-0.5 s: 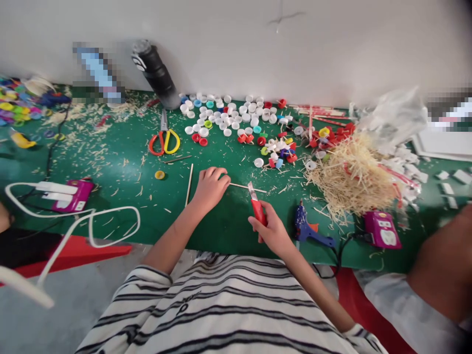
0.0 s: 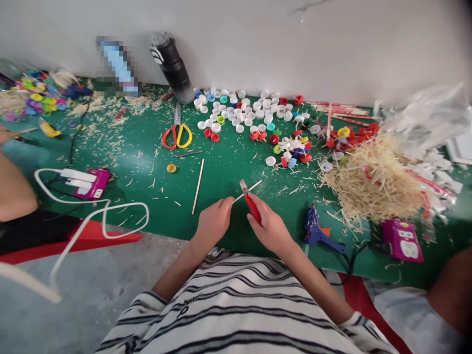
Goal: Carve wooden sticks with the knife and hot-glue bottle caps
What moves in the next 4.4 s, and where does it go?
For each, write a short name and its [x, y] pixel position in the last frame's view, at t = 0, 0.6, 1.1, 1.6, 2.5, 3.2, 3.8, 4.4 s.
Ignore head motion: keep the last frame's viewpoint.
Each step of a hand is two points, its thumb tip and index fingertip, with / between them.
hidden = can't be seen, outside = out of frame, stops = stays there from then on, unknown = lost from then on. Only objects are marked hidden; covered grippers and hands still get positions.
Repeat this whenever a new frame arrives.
red utility knife: [251, 205] [249, 208] [268, 199] [271, 196] [262, 206] [252, 209] [255, 203] [253, 203]
thin wooden stick: [243, 195] [242, 195] [243, 191] [263, 191] [232, 176] [235, 211] [241, 218] [246, 216]
left hand: [230, 206]/[233, 201] [231, 207]/[235, 199] [228, 206]/[232, 201] [261, 207]/[263, 197] [221, 154]/[230, 179] [250, 237]/[226, 238] [260, 247]/[236, 245] [264, 245]/[251, 247]
right hand: [251, 216]/[248, 195] [249, 213]/[243, 200] [263, 205]/[268, 185] [261, 204]/[262, 185] [267, 213]/[259, 197] [257, 216]/[247, 203] [258, 209]/[251, 199] [257, 210]/[250, 200]

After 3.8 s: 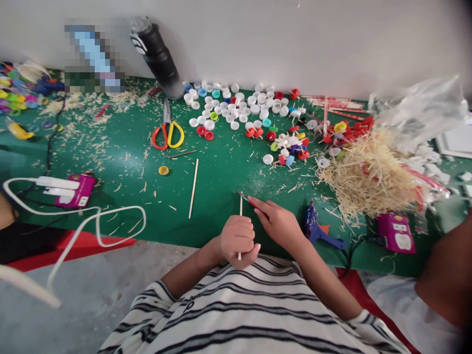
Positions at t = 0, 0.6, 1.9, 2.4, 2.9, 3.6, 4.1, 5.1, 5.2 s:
red utility knife: [254, 204] [252, 203] [247, 197] [252, 199] [247, 196] [254, 200] [249, 198] stops
thin wooden stick: [240, 221] [245, 217] [244, 207] stops
left hand: [262, 251]/[237, 250] [265, 246]/[252, 249] [264, 232]/[259, 232] stops
right hand: [257, 210]/[249, 200] [257, 211]/[248, 200] [251, 203]/[242, 192] [257, 207]/[249, 196] [252, 202]/[242, 191] [260, 208]/[252, 197] [255, 205]/[248, 195] stops

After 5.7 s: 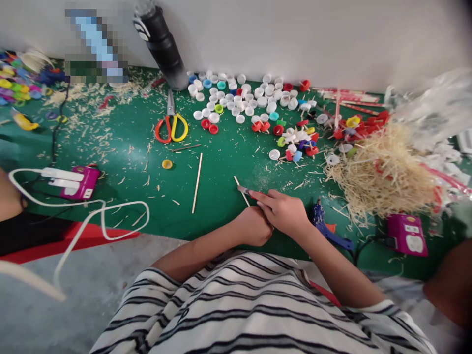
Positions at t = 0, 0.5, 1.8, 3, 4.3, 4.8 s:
right hand: [261, 202]/[252, 193] [256, 198]/[246, 189] [262, 202]/[253, 192] [262, 200]/[253, 190] [260, 201]/[252, 192] [255, 194]/[245, 185]

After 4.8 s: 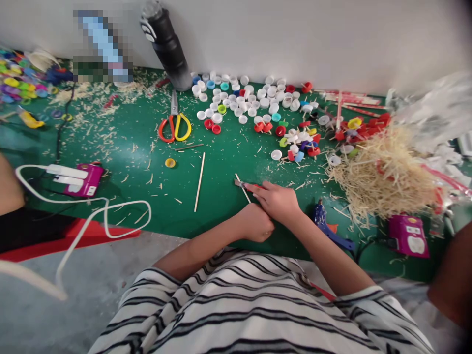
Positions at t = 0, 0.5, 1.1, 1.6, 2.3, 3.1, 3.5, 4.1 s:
right hand: [256, 193]/[247, 184] [261, 194]/[252, 185] [264, 197]/[255, 186] [263, 198]/[253, 188] [263, 199]/[254, 189] [264, 198]/[254, 189] [263, 196]/[254, 187] [258, 192]/[249, 183]

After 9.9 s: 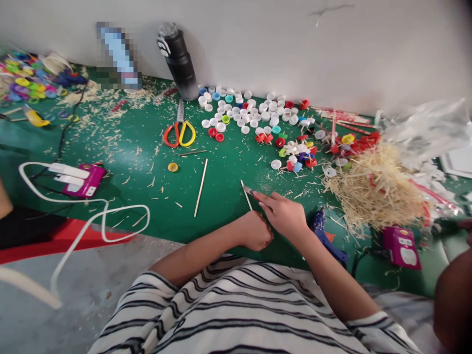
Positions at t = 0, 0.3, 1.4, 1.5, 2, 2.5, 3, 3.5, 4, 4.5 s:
red utility knife: [258, 197] [262, 197] [264, 198] [264, 198] [261, 194] [264, 197] [268, 202] [267, 196] [264, 195] [271, 200]
thin wooden stick: [251, 207] [257, 208] stops
left hand: [268, 238]/[261, 239] [276, 243]/[271, 238] [276, 247]/[269, 239] [276, 246]/[269, 239] [276, 243]/[271, 237] stops
right hand: [263, 203]/[255, 193] [266, 204]/[260, 193] [271, 205]/[262, 195] [270, 205]/[262, 195] [267, 201]/[259, 192] [270, 205]/[262, 195] [273, 210]/[265, 199] [272, 203]/[264, 193] [269, 201]/[262, 191] [276, 208]/[269, 198]

